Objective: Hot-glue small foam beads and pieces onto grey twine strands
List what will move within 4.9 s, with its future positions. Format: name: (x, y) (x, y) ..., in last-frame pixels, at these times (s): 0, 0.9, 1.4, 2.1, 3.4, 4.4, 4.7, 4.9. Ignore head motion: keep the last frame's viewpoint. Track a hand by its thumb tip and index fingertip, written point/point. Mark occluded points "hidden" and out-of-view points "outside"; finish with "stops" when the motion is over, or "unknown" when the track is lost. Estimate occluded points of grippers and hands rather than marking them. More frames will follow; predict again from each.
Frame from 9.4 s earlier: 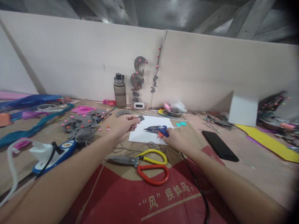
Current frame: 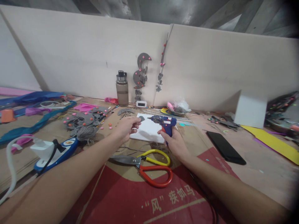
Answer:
scissors with red and yellow handles: (141, 164) (141, 164) (142, 163) (157, 133) stops
blue hot glue gun: (165, 123) (159, 129) (168, 128) stops
small grey foam piece: (142, 118) (142, 115) (135, 108) (133, 106) (143, 120) stops
left hand: (143, 120)/(140, 121) (142, 116)/(140, 118) (135, 109)/(133, 110) (133, 109)/(132, 109) (145, 120)/(145, 119) (144, 123)/(144, 119) (143, 123)/(142, 120) (143, 120)/(141, 120)
right hand: (162, 131)/(162, 130) (164, 132)/(159, 135) (158, 173)/(143, 155) (159, 144)/(154, 124) (156, 140)/(156, 127) stops

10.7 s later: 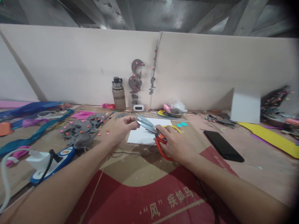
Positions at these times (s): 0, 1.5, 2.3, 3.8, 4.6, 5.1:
scissors with red and yellow handles: (157, 133) (156, 133) (156, 133) (162, 126) (159, 129) (158, 130)
right hand: (159, 139)/(156, 128) (160, 139)/(156, 128) (159, 140)/(156, 128) (156, 134)/(159, 121) (163, 137)/(159, 125) (163, 138)/(158, 127)

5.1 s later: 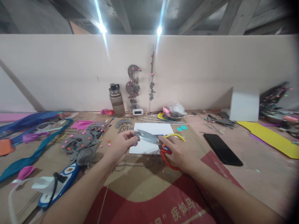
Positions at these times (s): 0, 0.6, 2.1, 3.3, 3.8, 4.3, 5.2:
left hand: (141, 139)/(140, 137) (141, 139)/(139, 139) (139, 138)/(137, 137) (138, 137)/(137, 137) (139, 139)/(138, 140) (139, 142)/(140, 143) (140, 137)/(140, 140)
right hand: (164, 149)/(159, 138) (164, 149)/(159, 138) (159, 154)/(155, 142) (161, 151)/(157, 140) (162, 151)/(158, 140) (162, 150)/(158, 139) (165, 148)/(160, 138)

